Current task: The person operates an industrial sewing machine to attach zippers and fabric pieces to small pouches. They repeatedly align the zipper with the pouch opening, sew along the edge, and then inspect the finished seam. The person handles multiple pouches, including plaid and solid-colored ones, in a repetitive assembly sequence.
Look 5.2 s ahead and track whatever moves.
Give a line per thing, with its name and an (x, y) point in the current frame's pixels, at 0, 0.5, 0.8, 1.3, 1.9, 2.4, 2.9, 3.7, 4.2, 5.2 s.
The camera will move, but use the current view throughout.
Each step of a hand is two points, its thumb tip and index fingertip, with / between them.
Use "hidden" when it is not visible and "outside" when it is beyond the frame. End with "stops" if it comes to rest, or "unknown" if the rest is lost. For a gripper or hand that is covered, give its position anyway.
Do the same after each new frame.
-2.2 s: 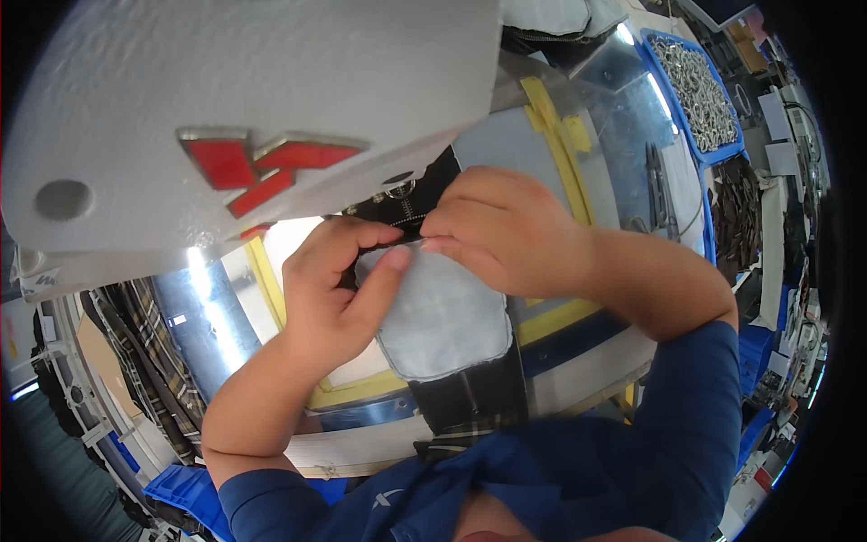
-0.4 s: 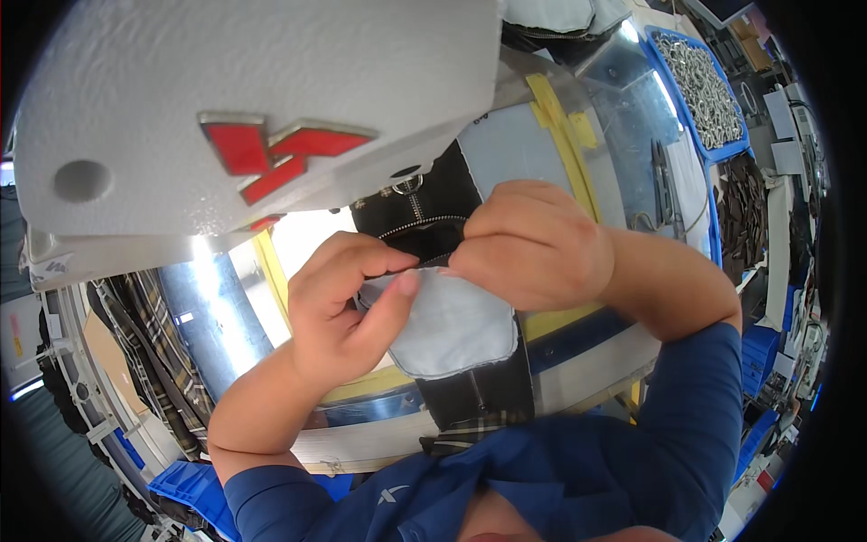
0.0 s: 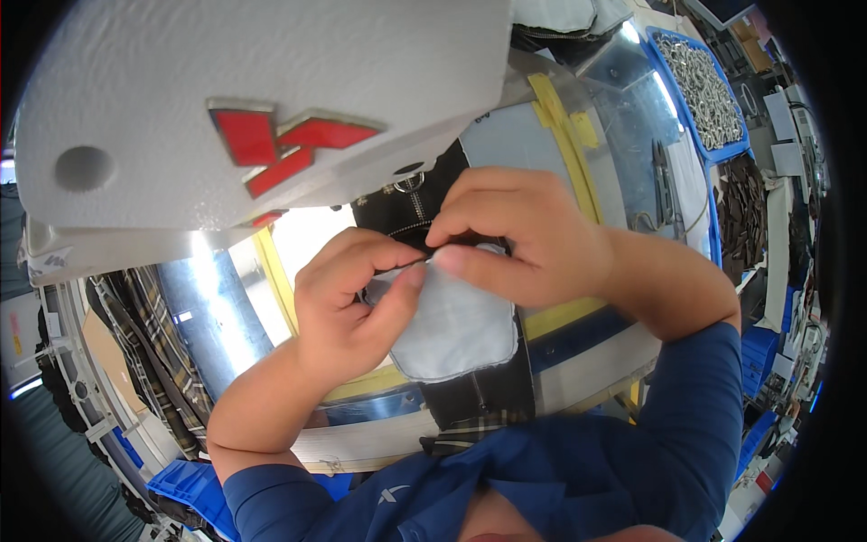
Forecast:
dark zippered pouch with grey lining and plaid-trimmed panel: (451, 317) (452, 320) (456, 316) (443, 292) (429, 263) (410, 252) (402, 247) (421, 243) stops
left hand: (413, 274)/(410, 256) (414, 268)/(411, 253) (404, 257)/(399, 246) (377, 219)/(363, 221) (360, 200)/(352, 176) (340, 202)/(333, 178) (337, 191)/(327, 170) (353, 198)/(354, 165) (341, 197)/(345, 173) (331, 219)/(330, 198)
right hand: (449, 254)/(442, 241) (450, 251)/(444, 245) (451, 240)/(444, 234) (433, 205)/(442, 198) (421, 161)/(445, 155) (419, 156)/(436, 151) (420, 157)/(435, 154) (423, 155)/(438, 147) (435, 156)/(455, 154) (438, 157)/(458, 154)

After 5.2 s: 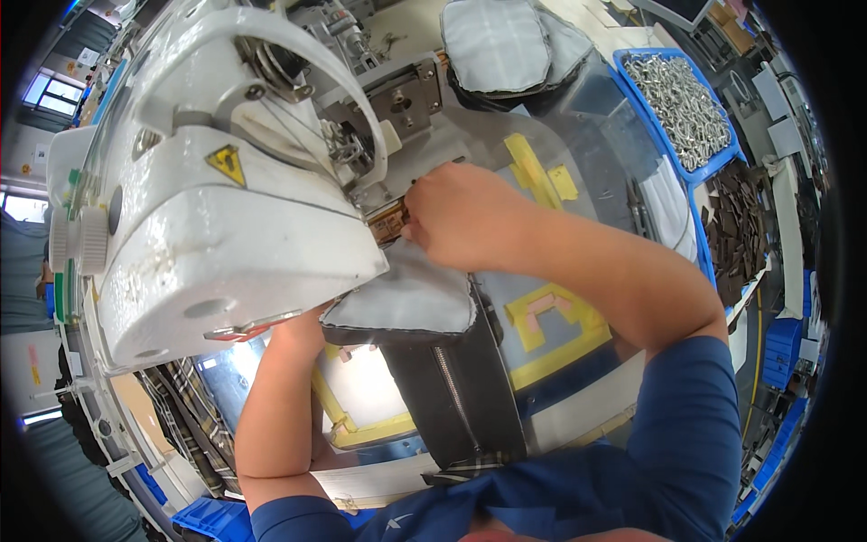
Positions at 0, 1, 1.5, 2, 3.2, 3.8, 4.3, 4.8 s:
dark zippered pouch with grey lining and plaid-trimmed panel: (409, 305) (411, 311) (438, 321) (422, 326) (414, 332) (435, 322) (432, 306) (455, 332)
left hand: (333, 288)/(331, 269) (336, 295)/(334, 269) (435, 376)/(410, 327) (421, 366)/(420, 288) (406, 363)/(402, 299) (437, 362)/(439, 294) (437, 353)/(438, 293) (469, 388)/(477, 353)
right hand: (416, 232)/(436, 226) (413, 230)/(432, 224) (417, 220)/(434, 215) (412, 228)/(397, 222) (403, 233)/(417, 226) (426, 208)/(434, 202) (427, 214)/(438, 210) (465, 266)/(473, 257)

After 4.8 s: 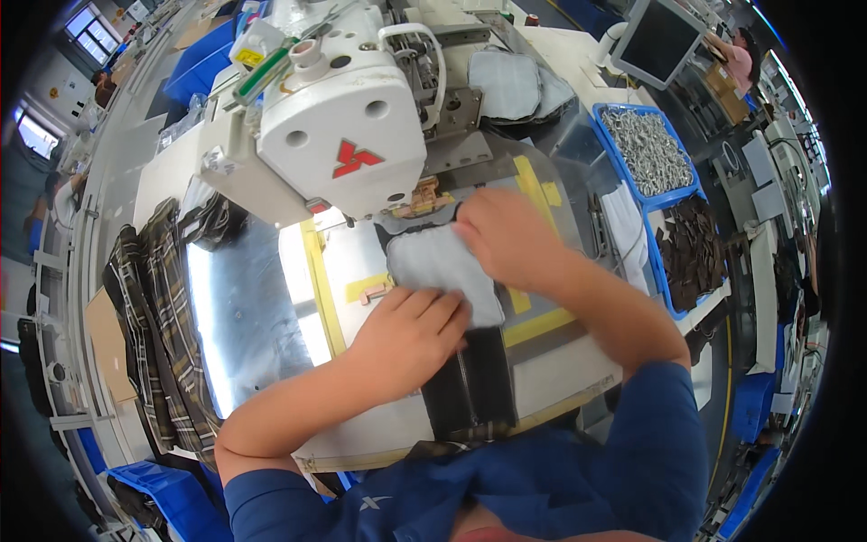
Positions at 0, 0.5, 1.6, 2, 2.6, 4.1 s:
dark zippered pouch with grey lining and plaid-trimmed panel: (444, 282) (433, 361) (412, 365) (415, 366) (397, 368) (426, 376)
left hand: (449, 339)/(460, 300) (399, 364)/(386, 331) (359, 392)/(353, 338) (356, 378)/(352, 342) (337, 354)/(328, 338) (403, 391)/(391, 351)
right hand: (459, 230)/(466, 223) (452, 359)/(485, 311) (473, 379)/(475, 382) (467, 406)/(466, 415) (468, 424)/(462, 434) (466, 370)/(470, 341)

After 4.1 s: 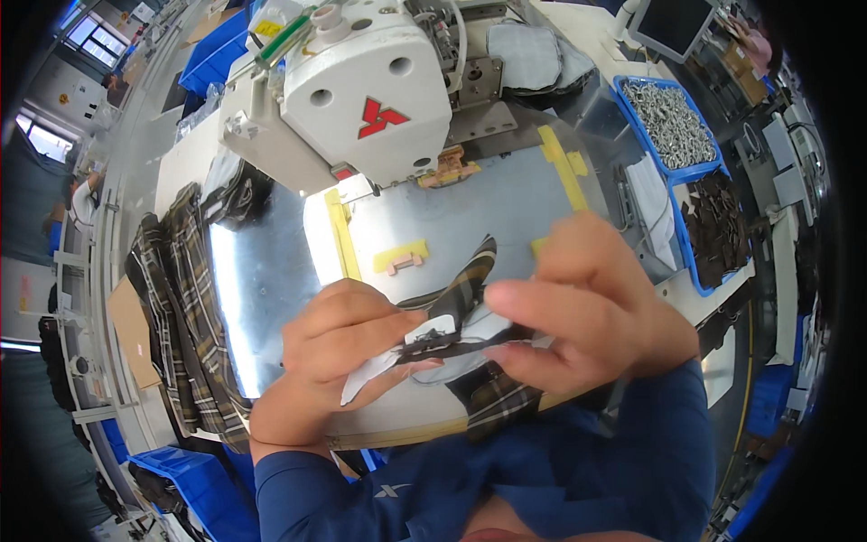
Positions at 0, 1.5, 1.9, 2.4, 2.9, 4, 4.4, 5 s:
dark zippered pouch with grey lining and plaid-trimmed panel: (458, 339) (474, 354) (480, 337) (415, 247) (473, 266) (499, 259) (493, 256) (471, 246)
left hand: (433, 359)/(421, 315) (363, 289)/(412, 279) (395, 312)/(415, 237) (382, 257)/(395, 216) (465, 339)/(487, 311) (487, 350)/(506, 327) (440, 323)/(471, 284) (409, 331)/(440, 274)
right hand: (498, 332)/(505, 292) (479, 273)/(482, 279) (489, 226)/(485, 239) (485, 247)/(446, 224) (520, 219)/(486, 166) (541, 172)/(514, 136) (511, 170)/(488, 138) (491, 168)/(469, 140)

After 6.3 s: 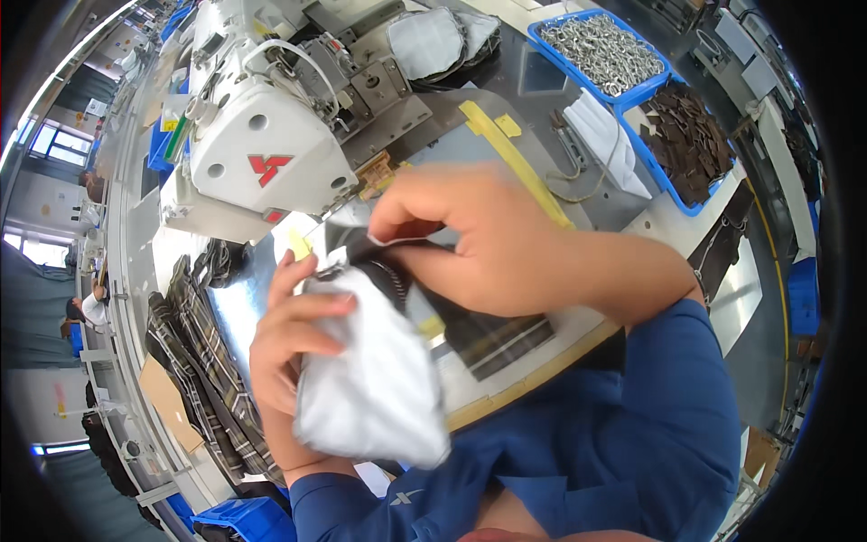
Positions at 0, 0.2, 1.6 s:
dark zippered pouch with grey lining and plaid-trimmed panel: (386, 332) (395, 309) (397, 333)
left hand: (331, 425)/(321, 340) (329, 440)/(340, 313) (399, 352)/(393, 315)
right hand: (398, 265)/(383, 246) (413, 260)/(394, 254) (431, 332)/(389, 309)

